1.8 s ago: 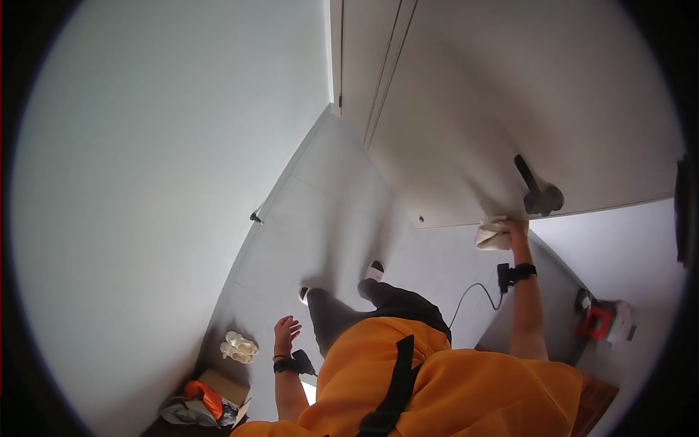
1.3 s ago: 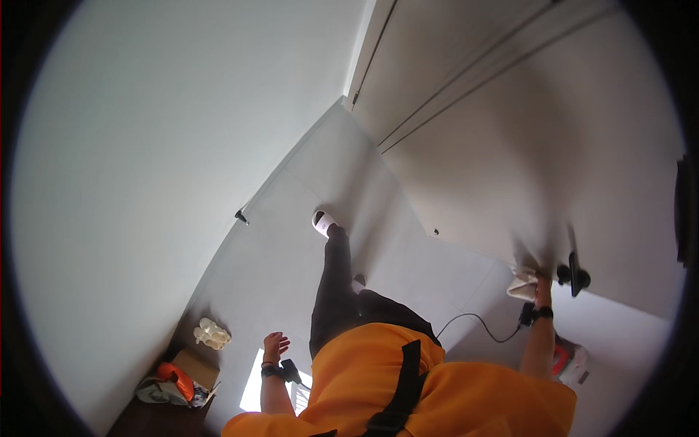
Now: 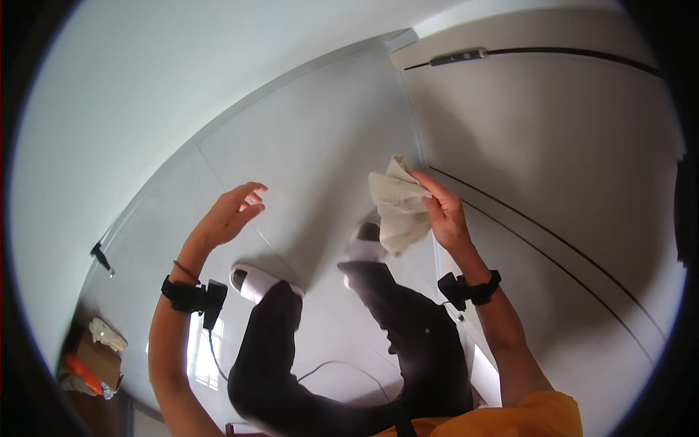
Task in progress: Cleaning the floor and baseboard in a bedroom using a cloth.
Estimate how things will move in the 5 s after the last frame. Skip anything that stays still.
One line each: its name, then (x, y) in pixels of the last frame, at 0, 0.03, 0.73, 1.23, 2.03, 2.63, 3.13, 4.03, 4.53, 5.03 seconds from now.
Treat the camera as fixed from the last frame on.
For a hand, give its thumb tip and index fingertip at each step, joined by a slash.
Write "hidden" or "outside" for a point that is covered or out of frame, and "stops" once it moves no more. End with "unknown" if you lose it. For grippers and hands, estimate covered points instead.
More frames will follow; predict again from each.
cream cleaning cloth: (400, 205) (397, 204) (374, 151) (369, 119) (374, 81) (376, 70) (358, 102) (359, 90) (345, 92) (358, 90)
left hand: (257, 207)/(260, 193) (259, 201)/(264, 187) (261, 239)/(262, 226) (270, 244)/(270, 232) (275, 224)/(277, 214) (277, 223)/(278, 213) (281, 225)/(282, 215) (279, 223)/(276, 214) (279, 217)/(276, 202) (199, 172)/(149, 181)
right hand: (428, 201)/(415, 176) (424, 192)/(410, 168) (384, 123)/(373, 113) (358, 119)/(375, 92) (381, 65)/(392, 49) (382, 54)/(405, 36) (359, 82)/(365, 65) (355, 76)/(370, 61) (335, 82)/(355, 64) (347, 79)/(364, 64)

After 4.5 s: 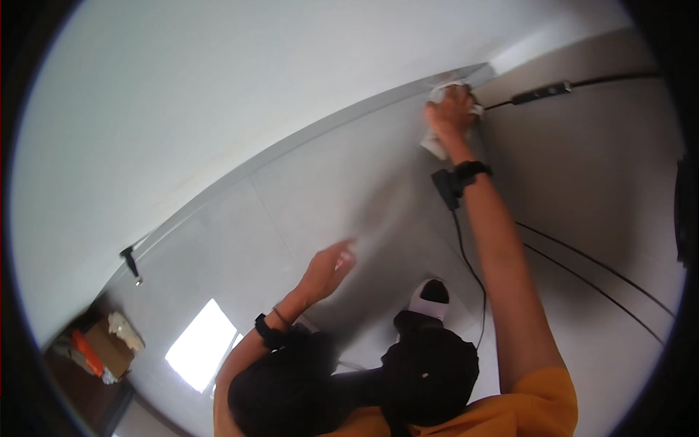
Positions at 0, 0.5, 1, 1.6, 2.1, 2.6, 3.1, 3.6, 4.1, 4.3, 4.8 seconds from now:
cream cleaning cloth: (448, 118) (463, 118) (466, 119) (468, 119) (465, 118) (461, 115) (464, 115) (470, 114) (439, 127) (394, 169) (433, 198)
left hand: (353, 260)/(354, 242) (251, 190)/(184, 187) (262, 180)/(194, 185) (300, 184)/(259, 154) (150, 215)/(140, 205) (324, 114)/(365, 100) (180, 232)/(176, 204) (176, 259)/(230, 230) (247, 274)/(269, 263) (237, 258)/(283, 248) (237, 228)/(295, 220)
right hand: (436, 105)/(458, 86) (450, 103)/(468, 86) (452, 104)/(471, 87) (452, 105)/(470, 86) (448, 105)/(468, 84) (444, 104)/(465, 85) (447, 104)/(465, 83) (455, 102)/(470, 81) (418, 120)/(431, 95) (377, 169)/(369, 144) (434, 190)/(425, 164)

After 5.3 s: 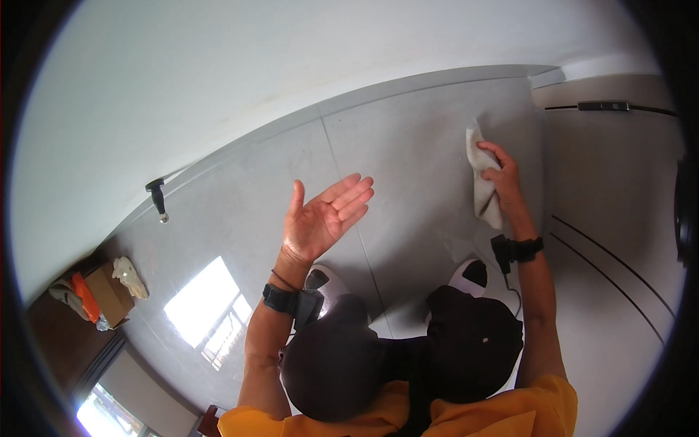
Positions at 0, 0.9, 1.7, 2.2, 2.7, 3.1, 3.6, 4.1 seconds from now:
cream cleaning cloth: (485, 177) (478, 175) (484, 178) (514, 126) (510, 117) (494, 130) (493, 127) (518, 157)
left hand: (296, 178)/(357, 176) outside (328, 182)/(342, 176) (342, 284)/(333, 280) (339, 286)/(336, 280) (341, 284)/(338, 280) (337, 278)/(332, 278) (338, 277)/(336, 273)
right hand: (486, 174)/(481, 146) (483, 175)/(476, 146) (485, 177)/(478, 149) (520, 124)/(528, 108) (503, 90)/(519, 86) (480, 102)/(490, 86) (494, 107)/(495, 86) (510, 149)/(526, 129)

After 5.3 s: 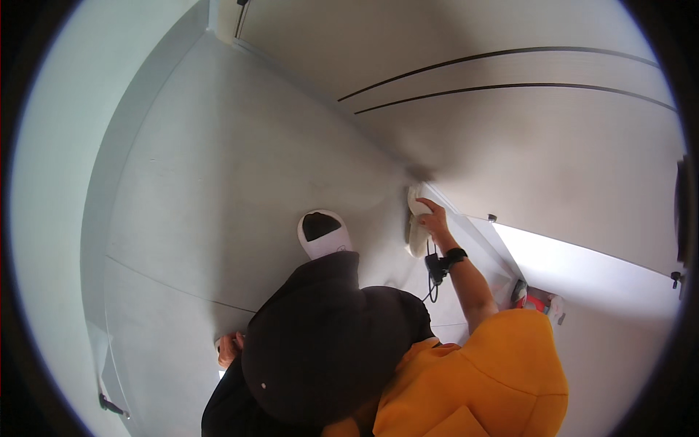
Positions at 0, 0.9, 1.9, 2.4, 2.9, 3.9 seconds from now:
cream cleaning cloth: (416, 221) (391, 201) (211, 156) (240, 127) (236, 120) (154, 208)
left hand: (235, 334)/(233, 338) (237, 334)/(235, 340) (243, 329)/(239, 335) (243, 326)/(239, 333) (245, 328)/(241, 333) (249, 328)/(245, 336)
right hand: (423, 219)/(418, 200) (398, 178)/(404, 171) (191, 160)/(172, 140) (244, 107)/(235, 77) (237, 129)/(223, 102) (156, 221)/(138, 214)

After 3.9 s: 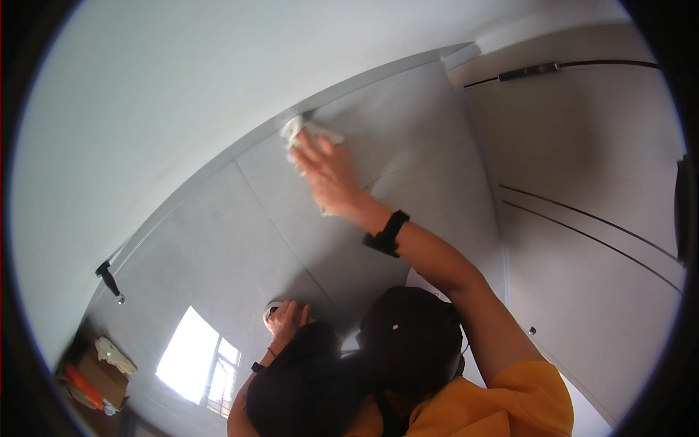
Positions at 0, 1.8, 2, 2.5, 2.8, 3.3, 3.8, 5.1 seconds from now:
cream cleaning cloth: (316, 160) (444, 111) (420, 103) (300, 166) (238, 206) (240, 229) (270, 251) (164, 352)
left hand: (306, 307)/(297, 311) (306, 301)/(300, 307) (309, 306)/(299, 309) (312, 304)/(303, 307) (314, 302)/(304, 305) (253, 295)/(253, 294) (192, 265)/(169, 248) (160, 352)/(151, 350)
right hand: (307, 170)/(297, 151) (452, 105)/(449, 81) (426, 89)/(428, 69) (303, 167)/(284, 146) (244, 215)/(224, 202) (242, 214)/(208, 212) (261, 244)/(223, 215) (324, 209)/(307, 194)

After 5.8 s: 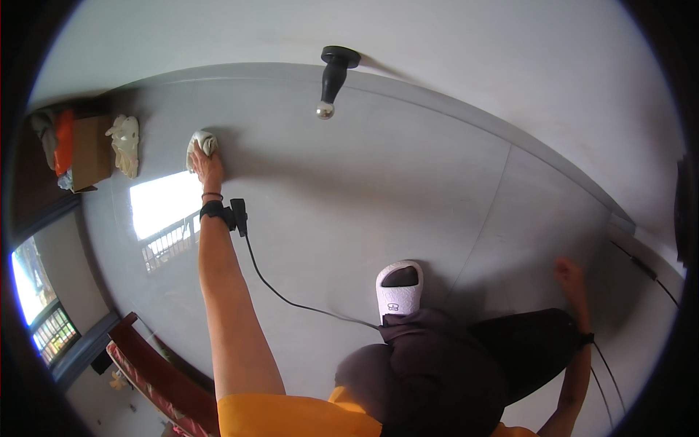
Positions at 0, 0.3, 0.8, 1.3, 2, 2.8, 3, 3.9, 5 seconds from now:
cream cleaning cloth: (202, 150) (257, 113) (423, 133) (362, 184) (190, 232) (289, 204) (340, 197) (446, 150) (488, 220)
left hand: (215, 149)/(195, 138) (274, 114)/(253, 95) (431, 151)/(439, 120) (360, 188)/(359, 162) (191, 229)/(183, 220) (303, 212)/(290, 192) (351, 208)/(345, 183) (449, 154)/(458, 130) (473, 208)/(479, 202)
right hand: (556, 272)/(557, 264) (558, 264)/(558, 253) (548, 266)/(548, 256) (539, 275)/(539, 267) (544, 271)/(543, 264) (534, 275)/(534, 267) (529, 278)/(529, 269) (527, 280)/(528, 269) (521, 258)/(521, 236)

